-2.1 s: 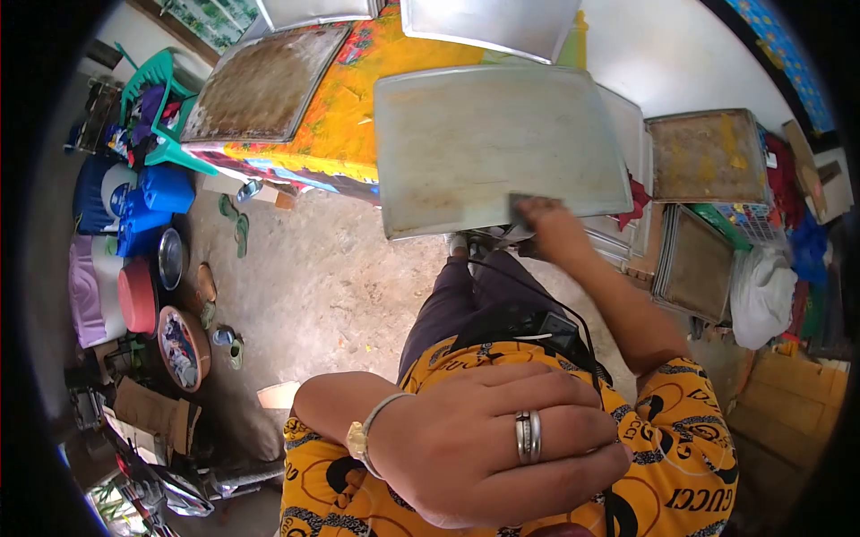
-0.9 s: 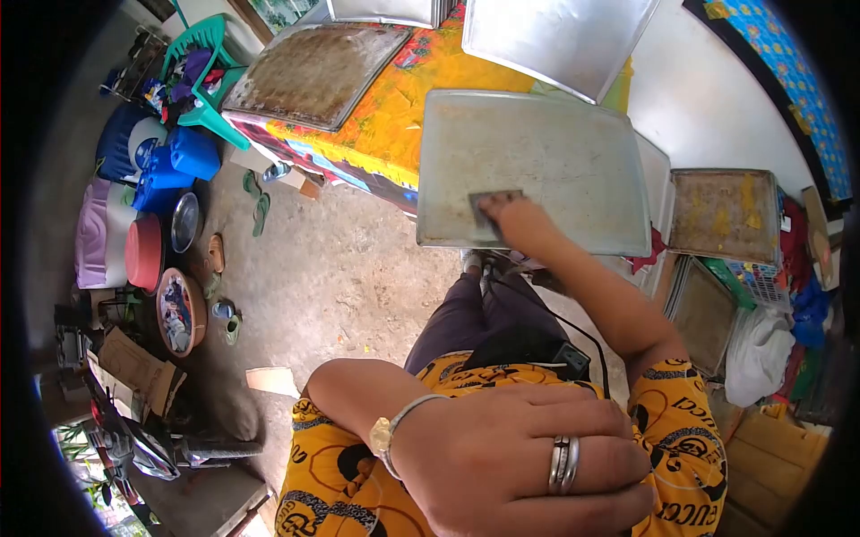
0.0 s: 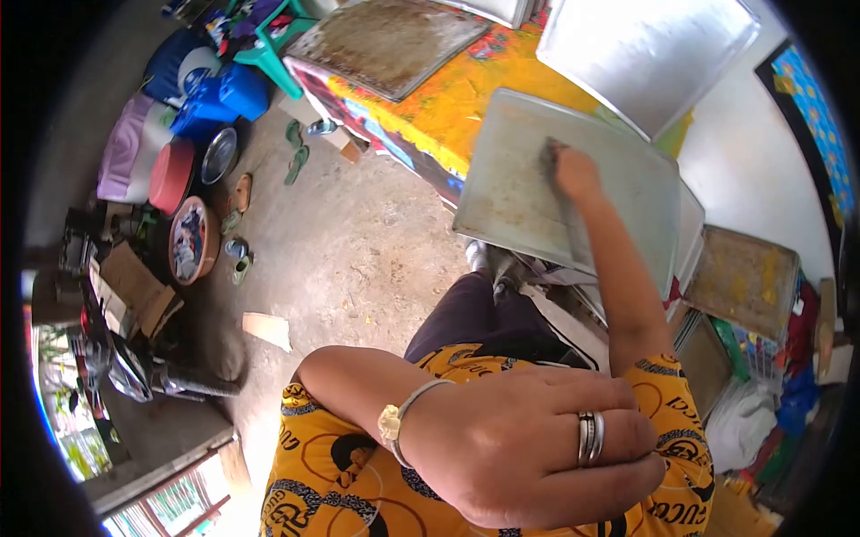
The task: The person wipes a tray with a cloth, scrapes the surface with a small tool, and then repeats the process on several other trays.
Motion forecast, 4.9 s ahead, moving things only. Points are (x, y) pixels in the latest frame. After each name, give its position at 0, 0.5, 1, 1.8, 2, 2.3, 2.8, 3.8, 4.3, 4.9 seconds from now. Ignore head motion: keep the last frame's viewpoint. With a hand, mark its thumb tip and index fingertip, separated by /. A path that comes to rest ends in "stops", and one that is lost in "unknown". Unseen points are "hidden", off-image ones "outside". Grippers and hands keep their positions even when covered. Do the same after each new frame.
small dark flat scraper: (551, 157) (501, 112) hidden hidden hidden hidden hidden hidden hidden hidden
left hand: (608, 495)/(652, 455) (271, 413)/(316, 315) (66, 387)/(63, 365) (84, 440)/(76, 408) (98, 462)/(86, 430) (107, 480)/(105, 463) (118, 481)/(108, 459) (112, 462)/(105, 446) (110, 461)/(105, 443) (116, 441)/(115, 440)
right hand: (550, 165)/(549, 163) (547, 129)/(539, 116) (531, 133)/(538, 105) (255, 240)/(258, 235) (186, 281)/(188, 276) (177, 348)/(177, 343) (208, 363)/(210, 360) (179, 386)/(181, 386) (180, 389)/(182, 389) (191, 411)/(194, 408)

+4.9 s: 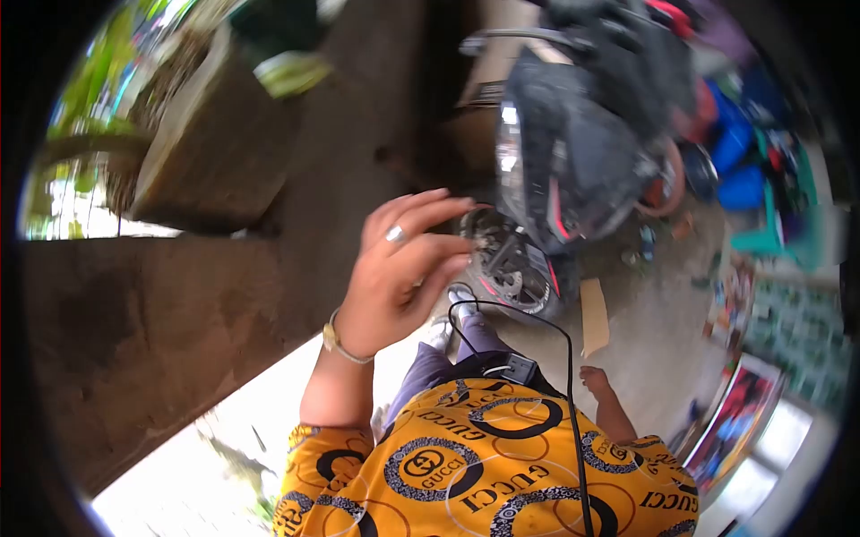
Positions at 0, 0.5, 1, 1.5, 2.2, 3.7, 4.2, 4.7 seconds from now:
small dark flat scraper: hidden hidden hidden hidden (733, 502) (712, 517) (703, 522) (712, 516)
left hand: (461, 260)/(454, 244) (545, 353)/(570, 336) (684, 478)/(683, 474) (718, 468)/(719, 465) (724, 485)/(728, 486) (703, 501)/(711, 499) stops
right hand: (578, 374)/(577, 369) (507, 489)/(506, 487) (507, 507)/(504, 506) (546, 507)/(542, 505) (669, 530)/(668, 530) (699, 510)/(705, 506) (693, 515)/(699, 511) (700, 511)/(705, 506)

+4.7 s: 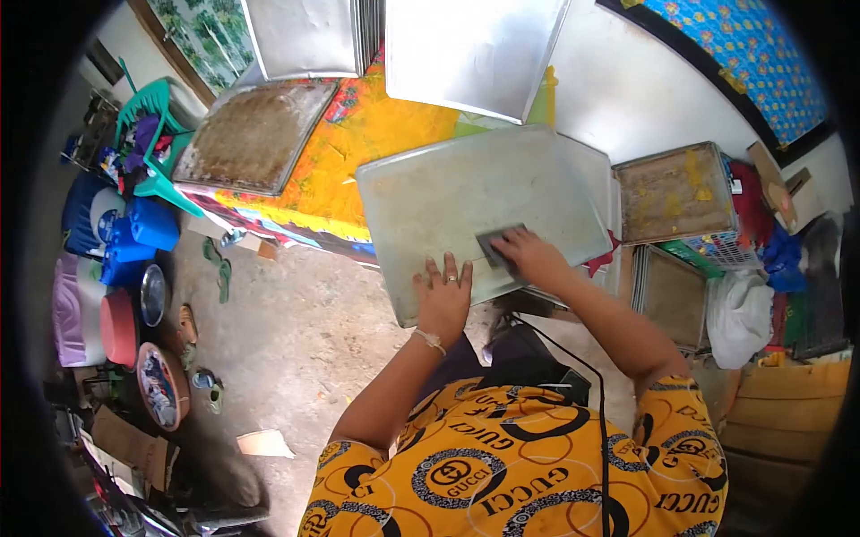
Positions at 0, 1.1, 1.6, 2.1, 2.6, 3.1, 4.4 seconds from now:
grey-green metal baking tray: (478, 217) (483, 213) (483, 213) (483, 213) (483, 213) (483, 213) (507, 194)
small dark flat scraper: (500, 246) (548, 211) (572, 209) (543, 180) (544, 204) (544, 220) (434, 184)
left hand: (460, 291)/(467, 259) (402, 403)/(395, 401) (415, 387)/(415, 394) (414, 328)/(417, 341) (419, 352)/(427, 360) (386, 389)/(397, 385) (417, 274)/(424, 282)
right hand: (514, 255)/(497, 238) (552, 226)/(532, 202) (555, 234)/(539, 217) (538, 233)/(519, 212) (536, 230)/(519, 213) (535, 219)/(519, 210) (447, 202)/(438, 188)

